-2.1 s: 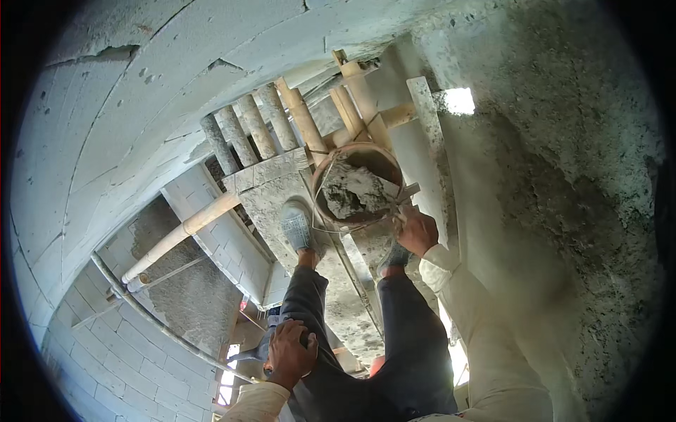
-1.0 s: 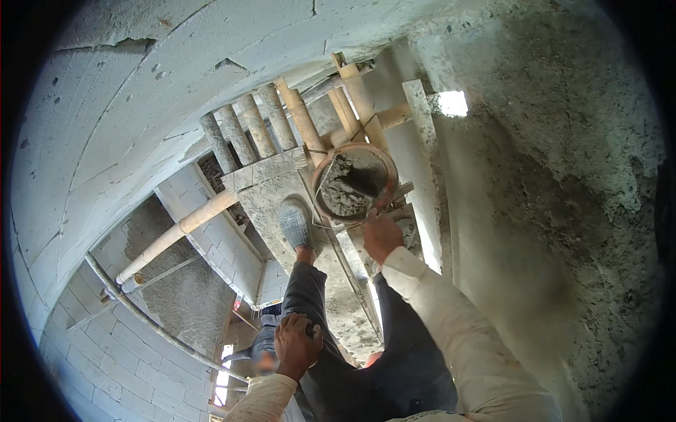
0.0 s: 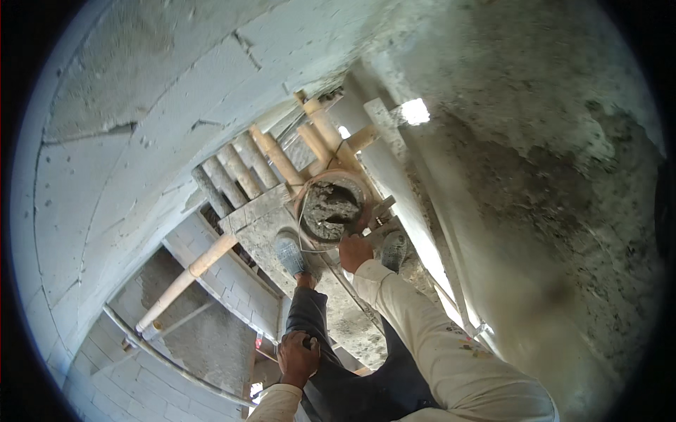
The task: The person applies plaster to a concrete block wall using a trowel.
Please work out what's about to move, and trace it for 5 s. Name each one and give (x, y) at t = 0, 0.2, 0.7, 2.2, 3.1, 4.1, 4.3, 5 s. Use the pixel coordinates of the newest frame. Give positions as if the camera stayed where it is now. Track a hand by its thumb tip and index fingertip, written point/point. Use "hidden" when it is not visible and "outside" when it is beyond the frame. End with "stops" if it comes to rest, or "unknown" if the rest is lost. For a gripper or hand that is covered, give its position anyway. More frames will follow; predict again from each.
left hand: (316, 343)/(307, 338) (315, 343)/(307, 339) (295, 312)/(288, 298) (546, 280)/(531, 283) (523, 355)/(521, 349) (426, 385)/(427, 383) (417, 377)/(417, 376) (417, 377)/(418, 376)
right hand: (344, 247)/(348, 242) (382, 258)/(385, 237) (452, 358)/(443, 356) (447, 417)/(443, 411) outside/(431, 421) (464, 399)/(454, 396) (462, 397)/(458, 390) (466, 393)/(460, 388)

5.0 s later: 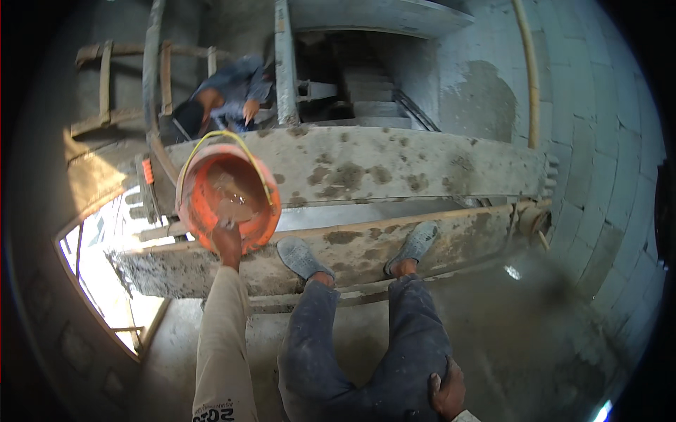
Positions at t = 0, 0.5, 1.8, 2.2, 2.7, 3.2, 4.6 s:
small translucent plastic cup: (232, 209) (236, 245) (586, 248) (581, 243) (561, 242) (586, 256) (261, 236)
left hand: (233, 220)/(233, 222) (240, 268)/(233, 258) (588, 249)/(586, 247) (581, 251)/(580, 249) (563, 254)/(561, 250) (590, 252)/(588, 253) (276, 275)/(270, 263)
right hand: (436, 378)/(453, 357) (447, 378)/(462, 362) (481, 356)/(476, 345) (485, 360)/(478, 350) (479, 365)/(474, 352) (485, 358)/(478, 349) (457, 369)/(464, 355)

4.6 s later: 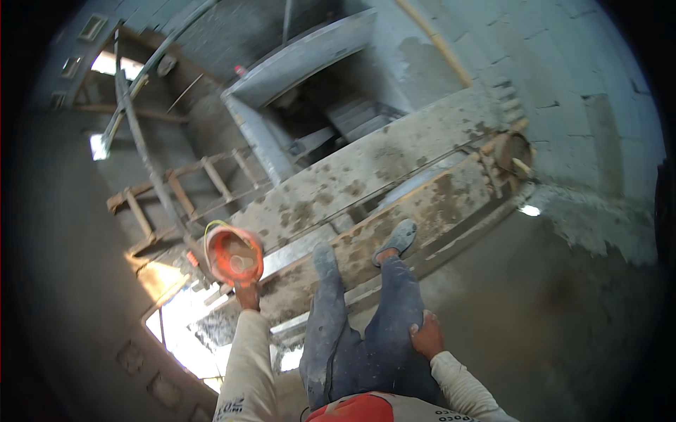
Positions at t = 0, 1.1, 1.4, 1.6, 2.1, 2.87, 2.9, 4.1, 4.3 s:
left hand: (253, 282)/(250, 277) (296, 269)/(295, 278) (435, 274)/(395, 283) (505, 264)/(474, 269) (569, 191)/(557, 182) (591, 151)/(580, 141) (593, 152)/(582, 144) (504, 129)/(499, 137) (507, 129)/(505, 141)
right hand: (417, 327)/(430, 313) (444, 350)/(443, 346) (530, 303)/(528, 299) (539, 295)/(519, 302) (554, 271)/(542, 273) (599, 241)/(591, 238) (598, 240)/(590, 237) (513, 169)/(513, 174) (525, 167)/(524, 170)

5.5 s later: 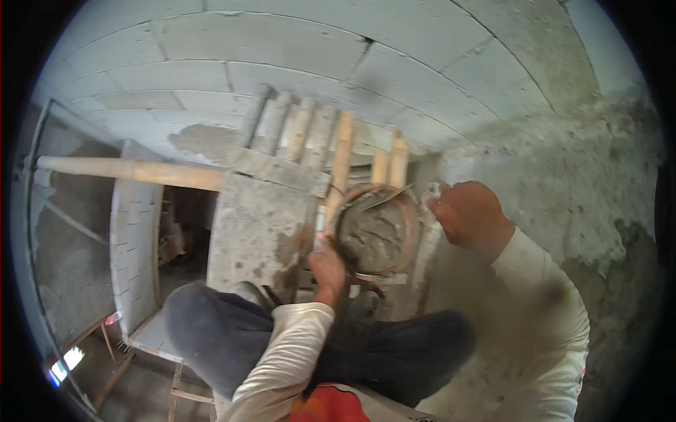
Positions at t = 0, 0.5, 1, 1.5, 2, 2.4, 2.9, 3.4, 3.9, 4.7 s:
wooden-handled trowel: (423, 194) (425, 210) (428, 223) (387, 279) (388, 274) (409, 274) (402, 255) (428, 200) (401, 243) (405, 244)
right hand: (445, 212)/(444, 210) (415, 252)/(415, 245) (460, 247)/(461, 240) (381, 269)/(384, 277) (395, 267)/(381, 278) (424, 271)/(406, 285) (405, 264)/(409, 257) (452, 222)/(445, 213) (409, 252)/(414, 249) (411, 252)/(414, 248)

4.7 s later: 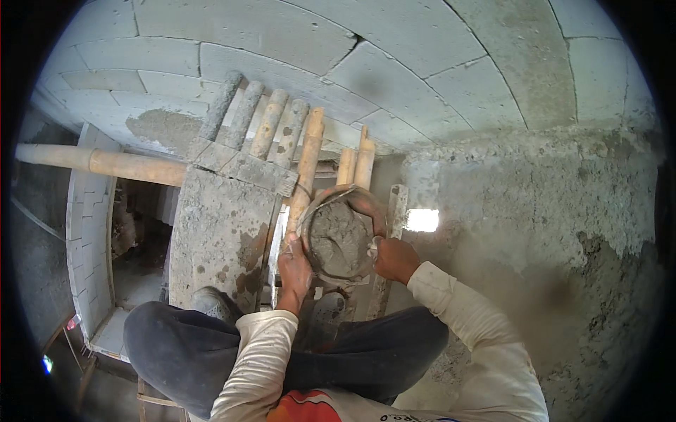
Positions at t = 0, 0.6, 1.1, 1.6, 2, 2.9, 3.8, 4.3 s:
wooden-handled trowel: (373, 248) (371, 224) (365, 244) (359, 263) (354, 277) (367, 276) (404, 244) (377, 243)
right hand: (379, 256)/(382, 251) (376, 231)/(381, 231) (375, 254)/(377, 249) (362, 267)/(369, 278) (350, 265)/(349, 281) (370, 265)/(363, 279) (430, 275)/(431, 272) (405, 267)/(407, 261)

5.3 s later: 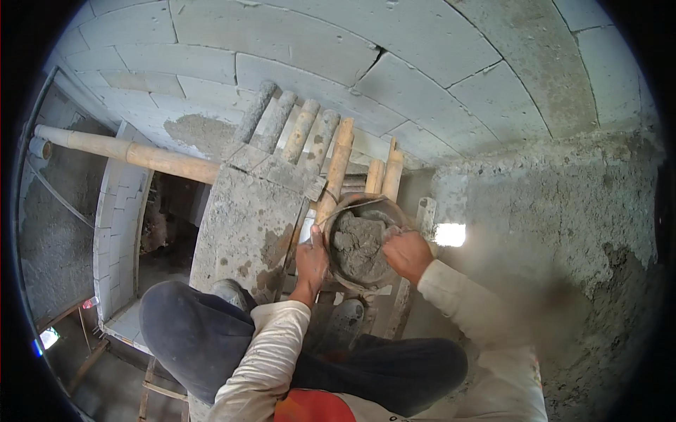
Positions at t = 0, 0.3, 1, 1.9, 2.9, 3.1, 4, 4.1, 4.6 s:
wooden-handled trowel: (388, 234) (407, 232) (373, 282) (378, 265) (401, 251) (390, 258) (375, 269) (385, 271) (397, 265)
left hand: (316, 225)/(322, 252) (317, 227)/(321, 256) (314, 227)/(328, 255) (319, 231)/(318, 250) (315, 228)/(316, 249) (313, 229)/(315, 250) (315, 231)/(313, 250) (310, 231)/(311, 251) (277, 194)/(258, 143)
right hand: (387, 249)/(392, 252) (438, 260)/(441, 258) (366, 277)/(371, 287) (390, 275)/(392, 270) (409, 269)/(411, 271) (405, 280)/(406, 276) (371, 274)/(376, 272) (388, 277)/(392, 276) (417, 285)/(422, 287)

